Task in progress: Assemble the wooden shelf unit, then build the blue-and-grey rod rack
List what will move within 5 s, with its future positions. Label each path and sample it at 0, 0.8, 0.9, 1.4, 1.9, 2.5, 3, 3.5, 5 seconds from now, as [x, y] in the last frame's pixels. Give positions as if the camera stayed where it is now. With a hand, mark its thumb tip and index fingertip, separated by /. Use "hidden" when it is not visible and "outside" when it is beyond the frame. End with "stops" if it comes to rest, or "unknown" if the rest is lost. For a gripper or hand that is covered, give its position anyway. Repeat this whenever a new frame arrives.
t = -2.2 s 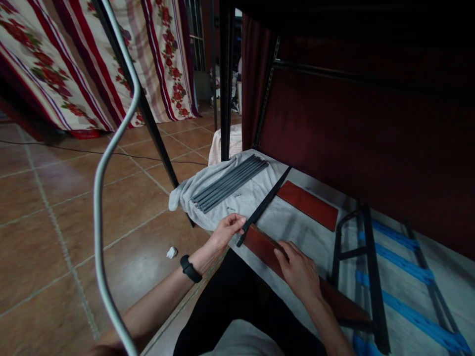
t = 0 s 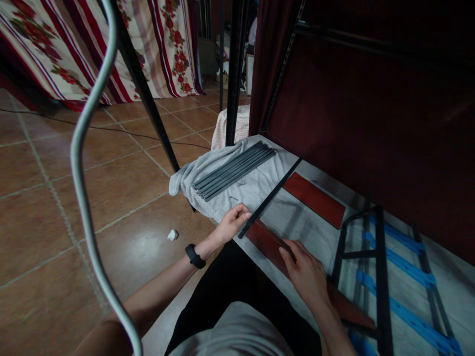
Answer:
left hand: [253, 214]/[247, 219] [240, 230]/[245, 234] [241, 231]/[245, 235] [247, 226]/[244, 232] [247, 227]/[243, 231] [246, 229]/[243, 231] [246, 229]/[244, 231] [243, 232]/[243, 231] [256, 214]/[248, 221]

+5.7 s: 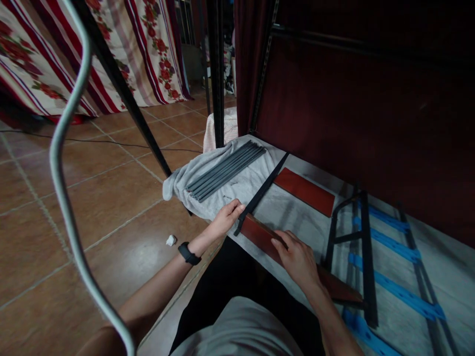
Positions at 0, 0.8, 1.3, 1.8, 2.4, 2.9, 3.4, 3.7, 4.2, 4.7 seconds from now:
long red-brown wooden shelf board: [295, 259] [295, 257] [304, 255] [307, 260] [307, 260] [307, 260] [309, 259] [288, 249] [290, 250] [298, 252]
small metal screw: hidden hidden hidden hidden [227, 193] [353, 315] [416, 342] [374, 314] [378, 315] [374, 306]
left hand: [246, 207]/[239, 215] [243, 207]/[241, 211] [286, 250]/[303, 244] [232, 188]/[230, 190] [229, 190]/[225, 193] [351, 320]/[350, 325] [376, 311]/[389, 301] [332, 283]/[360, 278] [348, 298]/[376, 300] [354, 296]/[374, 295]
right hand: [276, 240]/[272, 234] [275, 241]/[272, 234] [303, 280]/[296, 259] [366, 349]/[357, 331] [316, 335]/[300, 318] [351, 328]/[344, 296] outside/[417, 339] [398, 329]/[376, 316] [398, 323]/[376, 311] [380, 316]/[367, 301]

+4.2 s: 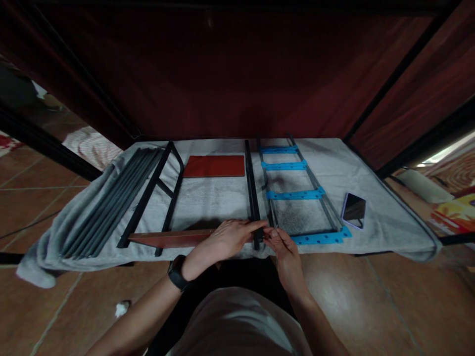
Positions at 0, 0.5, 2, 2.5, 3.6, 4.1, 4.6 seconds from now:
left hand: [251, 238]/[267, 223] [252, 233]/[266, 221] [254, 234]/[256, 230] [251, 235]/[257, 221] [262, 242]/[262, 219] stops
right hand: [273, 232]/[266, 232] [270, 234]/[263, 229] [269, 230]/[261, 223] [265, 228]/[262, 229] [265, 228]/[265, 239] [267, 229]/[263, 232] [265, 228]/[262, 231]

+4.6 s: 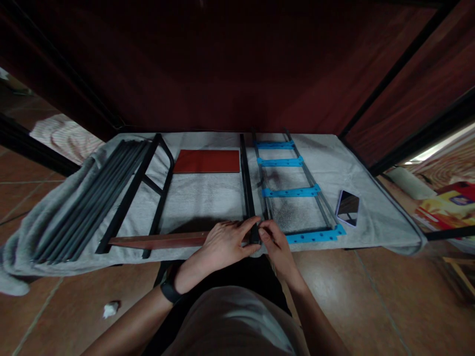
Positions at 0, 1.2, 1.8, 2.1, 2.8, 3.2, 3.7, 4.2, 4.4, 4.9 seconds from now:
right hand: [261, 230]/[258, 232] [268, 229]/[260, 234] [260, 241]/[254, 238] [258, 239]/[253, 240] [254, 243]/[252, 242] [252, 242]/[249, 241] [251, 236]/[249, 242] [252, 236]/[251, 238] stops

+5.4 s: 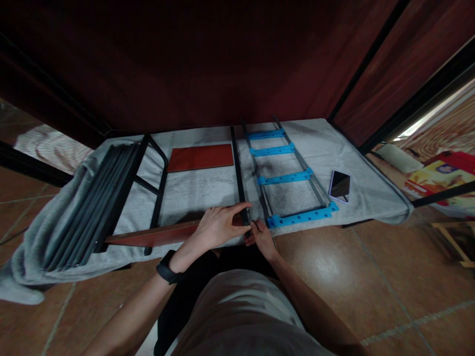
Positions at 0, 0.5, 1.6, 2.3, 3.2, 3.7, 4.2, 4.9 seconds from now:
left hand: [248, 225]/[250, 205] [247, 225]/[250, 206] [248, 225]/[250, 205] [247, 228]/[250, 205] [251, 236]/[250, 208] [251, 232]/[251, 208] stops

